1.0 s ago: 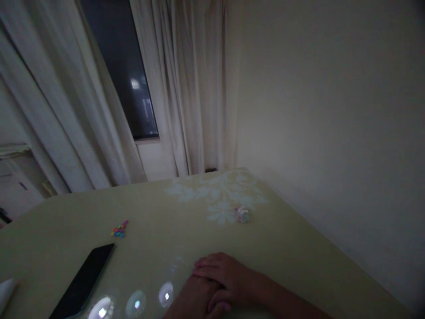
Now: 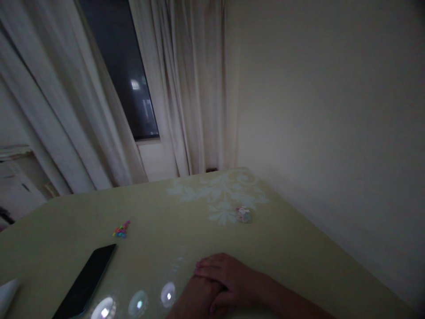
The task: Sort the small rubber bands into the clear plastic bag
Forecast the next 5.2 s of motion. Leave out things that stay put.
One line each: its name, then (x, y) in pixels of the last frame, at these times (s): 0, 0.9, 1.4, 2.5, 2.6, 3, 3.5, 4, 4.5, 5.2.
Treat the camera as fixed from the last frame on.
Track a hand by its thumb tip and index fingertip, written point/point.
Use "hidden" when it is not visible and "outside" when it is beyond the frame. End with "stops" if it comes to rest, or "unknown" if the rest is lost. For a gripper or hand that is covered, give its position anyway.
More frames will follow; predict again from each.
clear plastic lid with white sticker: (244, 211) (244, 211) (244, 211) (212, 260) (212, 260) (221, 247) (241, 221) stops
small clear plastic box: (244, 217) (244, 217) hidden (211, 268) (211, 268) (208, 263) (190, 246) (191, 245) (188, 248) (165, 239)
bunch of small pastel rubber bands: (244, 215) (244, 215) hidden (212, 268) (213, 268) (209, 262) (191, 246) (191, 246) (189, 247) hidden
right hand: (210, 315)/(194, 274) (210, 315)/(194, 274) (228, 242)/(223, 219) (221, 286)/(210, 246) (221, 286)/(210, 243) (222, 265)/(220, 232) (235, 231)/(238, 215) (186, 260)/(191, 226) (184, 261)/(189, 232) (188, 253)/(189, 242)

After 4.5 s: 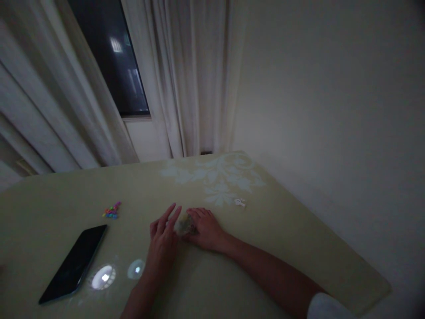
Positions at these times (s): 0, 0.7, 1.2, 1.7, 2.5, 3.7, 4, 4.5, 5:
small clear plastic box: (184, 228) (160, 220) (179, 224) stops
bunch of small pastel rubber bands: (185, 228) hidden hidden (215, 237) (209, 233) (205, 231) (208, 231) (206, 233) (205, 235)
left hand: (172, 229)/(180, 208) (165, 223)/(152, 206) (176, 230)/(173, 214) (208, 247)/(211, 230) (198, 249)/(200, 231) (203, 237)/(205, 231) (203, 240)/(203, 225) (200, 234)/(204, 232) (202, 243)/(206, 237)
right hand: (180, 239)/(185, 212) (184, 231)/(184, 222) (199, 242)/(197, 237) (214, 247)/(210, 225) (216, 235)/(210, 222) (207, 234)/(203, 232) (210, 238)/(205, 222) (211, 232)/(204, 231) (206, 244)/(202, 238)

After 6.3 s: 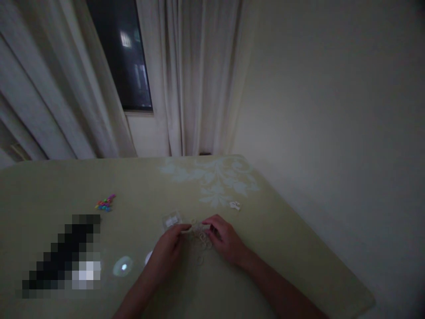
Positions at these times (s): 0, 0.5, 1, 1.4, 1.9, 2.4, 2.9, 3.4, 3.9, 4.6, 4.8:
small clear plastic box: (173, 221) (173, 221) (173, 221) (173, 221) (173, 222) (174, 230) (177, 226) stops
left hand: (185, 236)/(191, 228) (197, 236)/(199, 237) (182, 235)/(189, 231) (175, 240)/(175, 242) (169, 225)/(169, 232) (169, 227)/(165, 235) (189, 241)/(190, 243) (195, 258)/(197, 263) (194, 245)/(200, 246) (192, 237)/(197, 232) (189, 234)/(193, 229)
right hand: (205, 233)/(201, 225) (200, 238)/(197, 237) (204, 240)/(202, 228) outside/(167, 306) (194, 269)/(190, 245) (210, 235)/(210, 234) (209, 243)/(209, 241) (208, 243)/(209, 244) (209, 246)/(211, 245) (202, 238)/(201, 237) (197, 246)/(197, 241)

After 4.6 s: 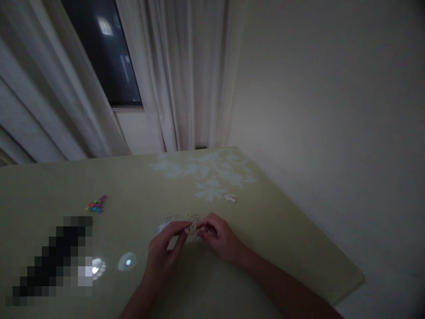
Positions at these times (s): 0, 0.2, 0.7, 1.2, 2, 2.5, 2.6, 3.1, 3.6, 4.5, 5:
left hand: (186, 232)/(191, 227) (184, 230)/(188, 225) (183, 228)/(185, 225) (192, 235)/(195, 233) (193, 235)/(197, 233) (196, 237)/(200, 235) (194, 236)/(197, 234) (183, 227)/(184, 225) (199, 241)/(201, 239) (154, 222)/(159, 222) (151, 233)/(163, 234)
right hand: (197, 233)/(196, 232) (194, 240)/(193, 236) (196, 234)/(195, 237) (196, 234)/(198, 237) (214, 240)/(212, 240) (198, 240)/(200, 242) (200, 238)/(202, 240) (214, 258)/(211, 256) (202, 239)/(205, 240) (202, 236)/(200, 235) (202, 235)/(199, 233)

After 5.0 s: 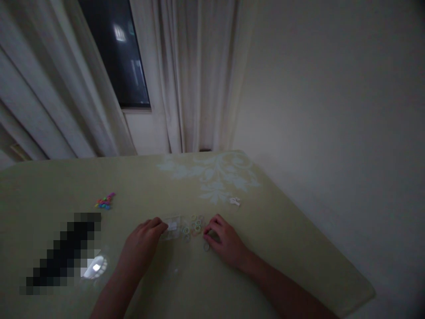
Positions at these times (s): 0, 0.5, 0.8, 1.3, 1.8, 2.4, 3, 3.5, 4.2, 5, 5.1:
left hand: (156, 232)/(168, 234) (153, 232)/(168, 224) (161, 225)/(165, 225) (178, 235)/(190, 231) (179, 237)/(190, 234) (190, 238)/(196, 240) (195, 236)/(201, 231) (196, 235)/(201, 230) (193, 230)/(197, 227) (196, 232)/(198, 228) (197, 233)/(199, 228)
right hand: (206, 237)/(204, 235) (208, 230)/(206, 230) (207, 232)/(203, 230) (206, 232)/(204, 232) (207, 233)/(206, 234) (208, 226)/(208, 230) (204, 232)/(204, 236) (201, 232)/(201, 235) (205, 227)/(202, 224) (205, 226)/(205, 230) (203, 227)/(204, 232)

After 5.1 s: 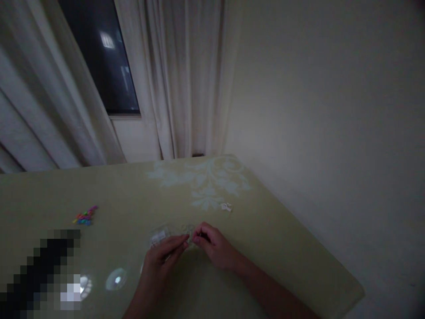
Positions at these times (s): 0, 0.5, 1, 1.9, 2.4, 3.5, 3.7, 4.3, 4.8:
bunch of small pastel rubber bands: (190, 236) (190, 237) (188, 240) (177, 241) (179, 241) (180, 242) (179, 243) (185, 245) (185, 245)
left hand: (186, 245)/(189, 239) (184, 241)/(184, 240) (178, 238)/(179, 235) (164, 233)/(164, 229) (169, 235)/(169, 232) (153, 230)/(156, 227) (152, 237)/(162, 227) (157, 238)/(167, 225) (167, 240)/(176, 233)
right hand: (193, 238)/(194, 242) (196, 233)/(192, 227) (197, 233)/(195, 235) (180, 264)/(176, 255) (185, 253)/(184, 253) (188, 246)/(189, 248) (187, 247)/(189, 249) (190, 237)/(193, 242) (197, 238)/(196, 239)

